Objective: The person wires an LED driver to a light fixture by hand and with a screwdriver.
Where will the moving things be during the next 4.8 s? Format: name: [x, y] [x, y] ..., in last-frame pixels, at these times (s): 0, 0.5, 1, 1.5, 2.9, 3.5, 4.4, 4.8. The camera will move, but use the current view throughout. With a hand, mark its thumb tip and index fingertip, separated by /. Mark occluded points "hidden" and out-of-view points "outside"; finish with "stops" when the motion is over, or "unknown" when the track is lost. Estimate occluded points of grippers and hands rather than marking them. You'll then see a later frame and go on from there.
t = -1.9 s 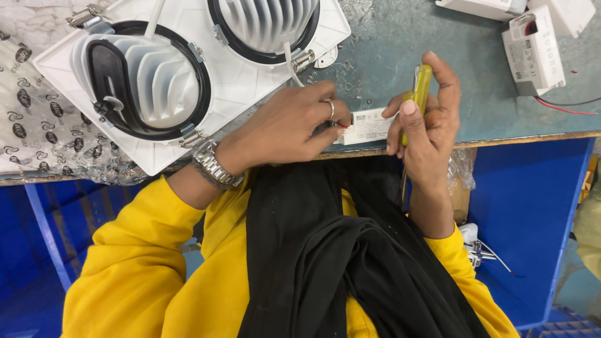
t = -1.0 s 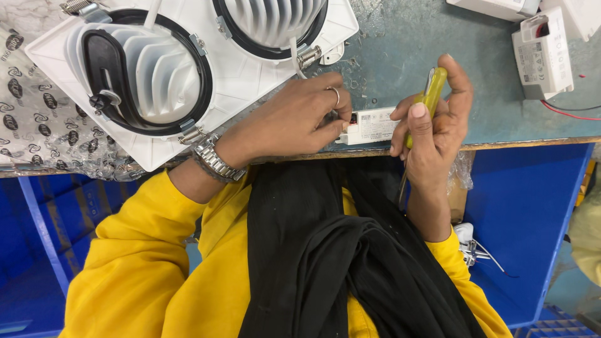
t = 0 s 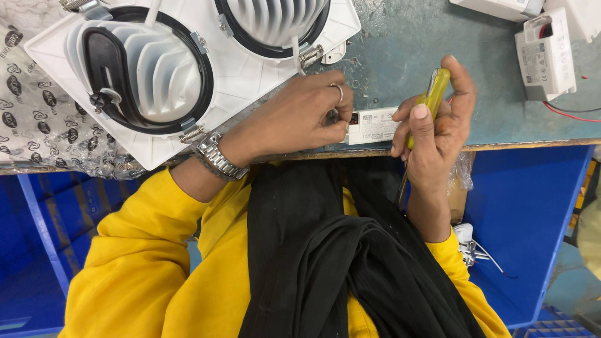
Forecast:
yellow-handled screwdriver: [421, 122] [421, 122] [427, 130] [452, 179] [468, 156] [476, 143] [454, 149] [462, 153]
right hand: [421, 103]/[447, 69] [420, 106]/[448, 70] [441, 119]/[470, 70] [447, 177]/[529, 192] [442, 156]/[486, 137] [445, 133]/[518, 124] [441, 145]/[569, 189] [444, 146]/[573, 176]

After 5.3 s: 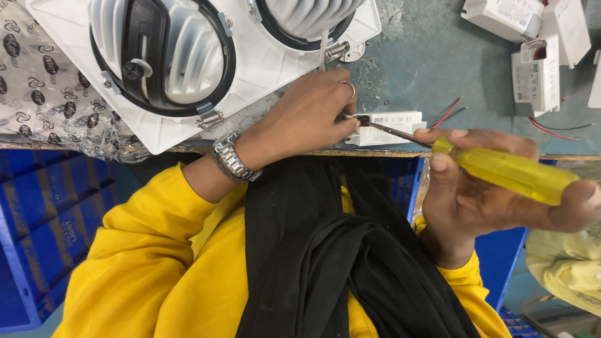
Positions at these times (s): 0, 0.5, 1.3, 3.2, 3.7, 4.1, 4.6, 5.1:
white twin-head downlight fixture: [231, 26] [231, 26] [231, 26] [231, 26] [236, 20] [240, 14] [245, 7] outside
yellow-handled screwdriver: [467, 157] [460, 160] [463, 161] [409, 135] [458, 77] outside outside outside
white LED driver: [388, 129] [388, 128] [396, 128] [390, 173] [445, 118] [462, 84] hidden hidden
right hand: [449, 151]/[580, 198] [437, 156]/[553, 181] [447, 154]/[554, 194] [375, 155]/[392, 108] [431, 93]/[445, 56] outside outside outside

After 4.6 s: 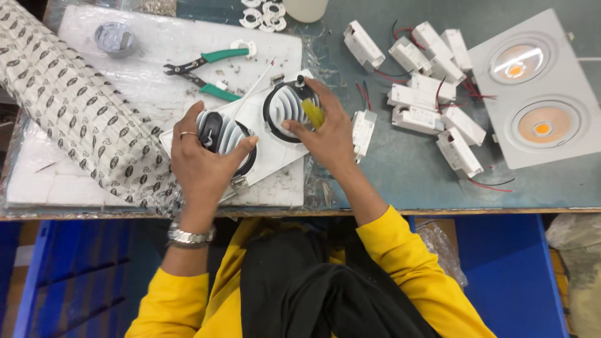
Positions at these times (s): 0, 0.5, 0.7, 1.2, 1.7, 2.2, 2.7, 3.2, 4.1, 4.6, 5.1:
white twin-head downlight fixture: [255, 134] [252, 131] [251, 129] [254, 136] [249, 125] [256, 119] [258, 120] [264, 125] [267, 127] [287, 129] [291, 118]
yellow-handled screwdriver: [315, 115] [314, 116] [312, 120] [313, 125] [314, 121] [322, 117] [321, 115] [325, 118] [328, 119] [353, 189] [358, 178]
white LED driver: [362, 133] [362, 133] [362, 133] [362, 133] [362, 133] [362, 133] [362, 133] [362, 133] [362, 133] [362, 133] [371, 89]
left hand: [255, 143]/[200, 103] [242, 127]/[225, 109] [246, 115]/[227, 102] [251, 135]/[231, 117] [252, 143]/[229, 118] [261, 148]/[247, 124] [264, 151]/[247, 128] [264, 181]/[266, 138] [268, 168]/[263, 148] [277, 134]/[267, 115] [231, 107]/[240, 101]
right hand: [284, 126]/[309, 80] [290, 127]/[307, 78] [289, 125]/[310, 78] [291, 130]/[311, 80] [291, 129]/[315, 76] [295, 127]/[316, 74] [296, 125]/[316, 73] [299, 126]/[315, 75] [301, 125]/[322, 73] [319, 215]/[327, 182] [310, 197]/[331, 130]

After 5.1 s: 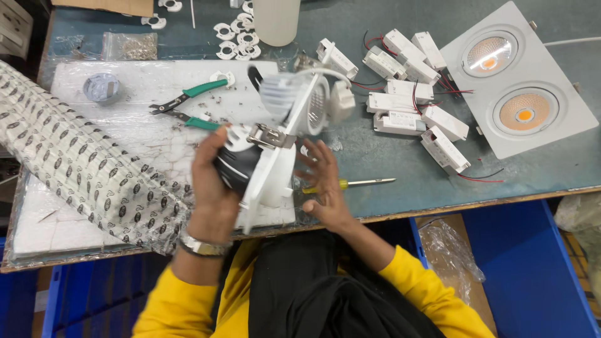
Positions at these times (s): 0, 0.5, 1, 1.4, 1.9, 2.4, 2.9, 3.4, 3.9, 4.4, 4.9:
white twin-head downlight fixture: [280, 136] [275, 132] [294, 141] [286, 123] [280, 121] [288, 120] [308, 127] [329, 122] [337, 123] [341, 121] [342, 121]
white LED driver: [342, 100] [326, 90] [336, 114] [337, 100] [331, 87] [334, 89] [344, 98] [367, 102] [369, 103] [375, 103] hidden
left hand: [222, 131]/[231, 125] [229, 149]/[199, 135] [289, 213]/[272, 174] [261, 186]/[258, 154] [258, 169]/[252, 137] [277, 170]/[266, 140] [317, 184]/[314, 153] [365, 199]/[355, 153] [374, 221]/[359, 162] [364, 220]/[359, 179] [279, 85]/[277, 76]
right hand: [304, 209]/[320, 144] [267, 214]/[299, 131] [296, 213]/[304, 162] [280, 196]/[290, 147] [271, 175]/[278, 140] [284, 169]/[288, 142] [302, 189]/[313, 164] [323, 182]/[336, 151] [340, 180]/[340, 138] [347, 188]/[356, 142] [372, 179]/[370, 149]

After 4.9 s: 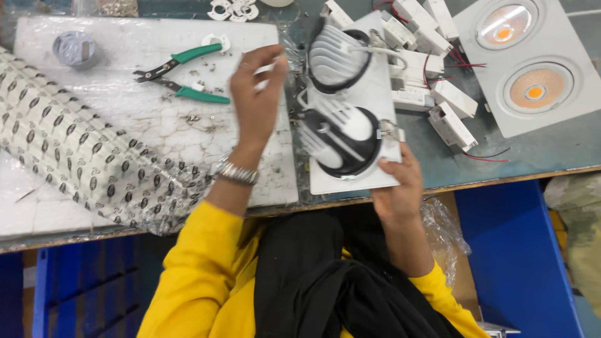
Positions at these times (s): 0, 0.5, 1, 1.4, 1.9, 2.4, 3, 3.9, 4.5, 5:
white twin-head downlight fixture: [349, 101] [351, 91] [322, 85] [321, 90] [319, 99] [330, 111] [328, 117] [318, 93] [314, 101] [307, 100]
white LED driver: hidden hidden hidden [317, 32] [333, 49] hidden hidden hidden [424, 76] [424, 76]
left hand: [281, 63]/[279, 52] [308, 86]/[328, 92] [271, 79]/[305, 72] [281, 87]/[312, 77] [281, 88]/[317, 83] [287, 89]/[318, 92] [288, 91]/[320, 94] [271, 81]/[300, 75] [268, 92]/[290, 82] [263, 90]/[284, 75]
right hand: [382, 163]/[378, 132] [412, 160]/[391, 127] [386, 138]/[394, 107] [324, 145]/[384, 95] [330, 155]/[353, 113] [336, 182]/[320, 141] [334, 200]/[302, 174] [341, 162]/[361, 94] [335, 129]/[358, 107] [337, 137]/[343, 132]

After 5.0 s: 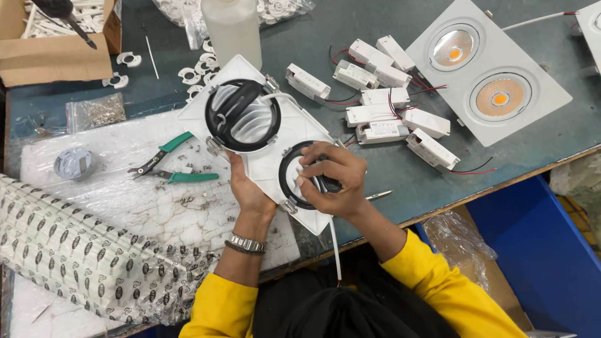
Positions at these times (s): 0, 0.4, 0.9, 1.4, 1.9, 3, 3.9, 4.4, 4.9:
white twin-head downlight fixture: [272, 148] [270, 144] [271, 145] [250, 145] [239, 142] [208, 166] [208, 172] stops
white LED driver: [382, 132] [382, 132] [382, 132] [382, 132] [382, 132] [340, 163] [319, 181] [328, 181] [327, 185]
left hand: [231, 150]/[248, 131] [224, 146]/[248, 126] [225, 140]/[252, 124] [214, 136]/[242, 127] [201, 134]/[229, 121] [208, 177]/[198, 167] [282, 249]/[299, 238] [316, 190]/[319, 182] [315, 199]/[317, 193]
right hand: [301, 178]/[305, 172] [290, 173]/[294, 168] [284, 169]/[289, 164] [258, 156]/[264, 150] [301, 168]/[306, 134] [343, 177]/[331, 160] [333, 190]/[311, 182] [340, 191]/[321, 177] [339, 196]/[325, 176]

